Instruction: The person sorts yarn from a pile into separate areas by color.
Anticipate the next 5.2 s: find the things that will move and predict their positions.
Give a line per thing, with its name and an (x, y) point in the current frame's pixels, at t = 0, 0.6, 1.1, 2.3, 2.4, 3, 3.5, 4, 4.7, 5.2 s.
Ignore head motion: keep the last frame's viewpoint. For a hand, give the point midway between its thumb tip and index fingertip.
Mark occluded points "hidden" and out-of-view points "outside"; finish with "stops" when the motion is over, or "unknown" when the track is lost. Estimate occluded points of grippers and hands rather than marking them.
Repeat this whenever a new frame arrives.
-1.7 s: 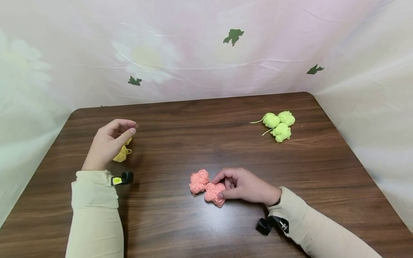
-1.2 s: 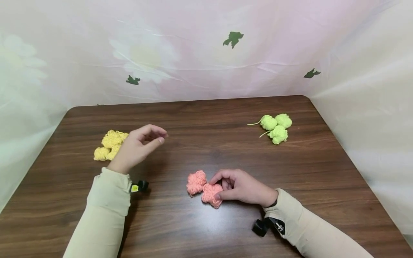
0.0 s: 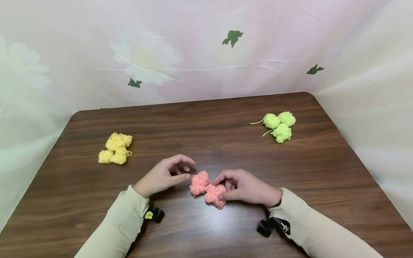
pink yarn ball: (216, 196) (215, 196) (214, 197) (214, 192) (215, 190) (219, 173) (216, 160) (217, 145) (217, 135) (216, 133)
left hand: (195, 172) (200, 185) stops
right hand: (219, 194) (218, 197) (216, 201) (219, 193) (220, 191) (224, 174) (222, 161) (222, 146) (222, 135) (221, 133)

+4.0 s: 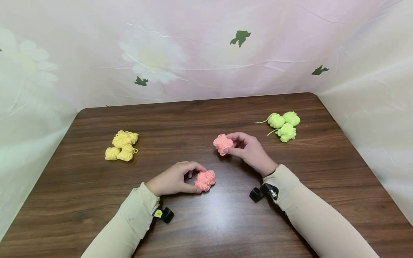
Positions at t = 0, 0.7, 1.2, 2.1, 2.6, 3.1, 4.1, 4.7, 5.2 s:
pink yarn ball: (223, 144) (223, 133) (221, 132) (221, 134) stops
pink yarn ball: (205, 181) (205, 180) (205, 181) (205, 181) (205, 180) (205, 180) (205, 179) (203, 166) (205, 155)
left hand: (207, 184) (207, 184) (208, 184) (207, 184) (207, 184) (207, 184) (206, 182) (204, 170) (205, 158)
right hand: (228, 145) (228, 134) (226, 132) (227, 135) (230, 135) stops

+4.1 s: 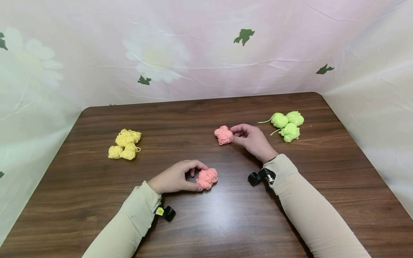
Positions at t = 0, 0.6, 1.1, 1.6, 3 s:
pink yarn ball: (207, 178) (206, 166) (207, 154) (206, 145) (209, 136)
left hand: (209, 182) (206, 169) (207, 157) (208, 148) (211, 139)

